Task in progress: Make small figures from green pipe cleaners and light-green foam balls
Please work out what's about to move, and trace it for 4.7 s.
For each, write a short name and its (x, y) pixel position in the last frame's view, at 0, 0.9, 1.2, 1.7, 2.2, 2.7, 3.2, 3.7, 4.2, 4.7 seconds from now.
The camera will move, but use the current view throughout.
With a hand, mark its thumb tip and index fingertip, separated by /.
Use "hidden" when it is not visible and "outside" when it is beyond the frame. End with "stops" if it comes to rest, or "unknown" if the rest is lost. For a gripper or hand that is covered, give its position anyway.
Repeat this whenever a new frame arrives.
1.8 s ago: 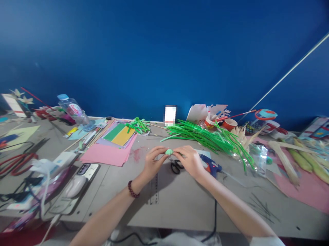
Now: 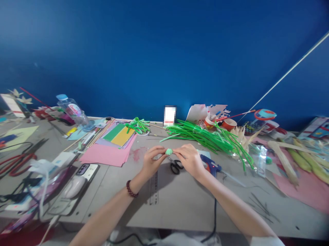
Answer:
left hand: (168, 155)/(168, 152) (166, 151)/(166, 150) (167, 153)/(167, 153) (169, 155)/(169, 148) (169, 155)/(170, 151) (169, 155)/(169, 146) (168, 154)/(167, 147) (167, 152)/(167, 147) (167, 152)/(167, 149) (169, 156)/(169, 149)

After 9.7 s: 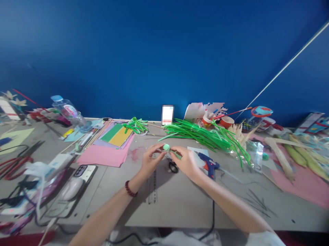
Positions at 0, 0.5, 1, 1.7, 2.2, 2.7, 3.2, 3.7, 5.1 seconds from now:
light-green pipe cleaner figure with ball head: (167, 147) (165, 151) (166, 149) (164, 151) (165, 152) (170, 159) (167, 151) (169, 155) (167, 153)
left hand: (165, 153)/(165, 145) (167, 156)/(168, 149) (166, 154)/(165, 145) (167, 154)/(167, 149) (168, 155)/(168, 151) (169, 161)/(173, 157) (166, 152)/(168, 148) (168, 158)/(171, 153) (168, 156)/(169, 152)
right hand: (172, 152)/(169, 151) (171, 153)/(167, 153) (171, 153)/(169, 153) (172, 153)/(168, 153) (172, 153)/(168, 156) (174, 158)/(174, 160) (173, 152)/(170, 154) stops

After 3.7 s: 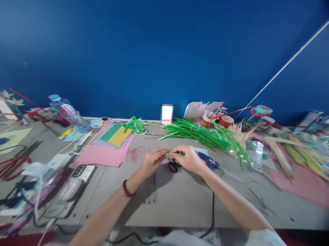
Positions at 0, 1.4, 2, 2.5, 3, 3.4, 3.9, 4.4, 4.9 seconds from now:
light-green pipe cleaner figure with ball head: (169, 154) (167, 152) (166, 148) (167, 148) (166, 147) (165, 149) (166, 152) (164, 150) (166, 148)
left hand: (167, 157)/(171, 153) (167, 155)/(169, 151) (164, 151)/(162, 147) (163, 152)/(164, 148) (165, 152)/(164, 146) (167, 154)/(164, 144) (167, 156)/(169, 151) (166, 155)/(164, 143) (163, 150)/(162, 147)
right hand: (172, 153)/(171, 157) (172, 152)/(170, 155) (173, 150)/(170, 151) (171, 150)/(167, 151) (172, 150)/(168, 148) (172, 150)/(167, 151) (172, 150)/(168, 153) (172, 152)/(168, 152) (171, 152)/(169, 147)

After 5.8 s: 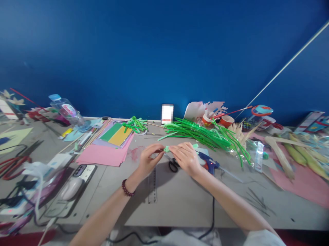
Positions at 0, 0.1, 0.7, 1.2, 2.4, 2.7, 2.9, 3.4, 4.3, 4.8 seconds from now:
light-green pipe cleaner figure with ball head: (167, 149) (166, 149) (167, 149) (167, 149) (168, 150) (169, 151) (169, 152) (167, 151) (168, 153) (170, 156)

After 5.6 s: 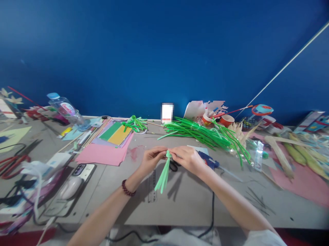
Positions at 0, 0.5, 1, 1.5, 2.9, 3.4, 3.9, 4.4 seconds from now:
light-green pipe cleaner figure with ball head: (169, 154) (168, 152) (168, 152) (168, 150) (167, 149) (167, 150) (168, 147) (169, 150)
left hand: (166, 153)/(167, 151) (166, 153)/(166, 149) (166, 153)/(166, 149) (167, 153)/(167, 144) (166, 150)/(165, 157) (166, 150)/(167, 157) (167, 151)/(168, 157) (168, 152)/(169, 160)
right hand: (172, 154)/(166, 153) (173, 151)/(166, 148) (172, 151)/(166, 150) (170, 153)/(168, 147) (170, 151)/(165, 144) (170, 150)/(165, 145) (173, 145)/(167, 141) (169, 152)/(165, 147)

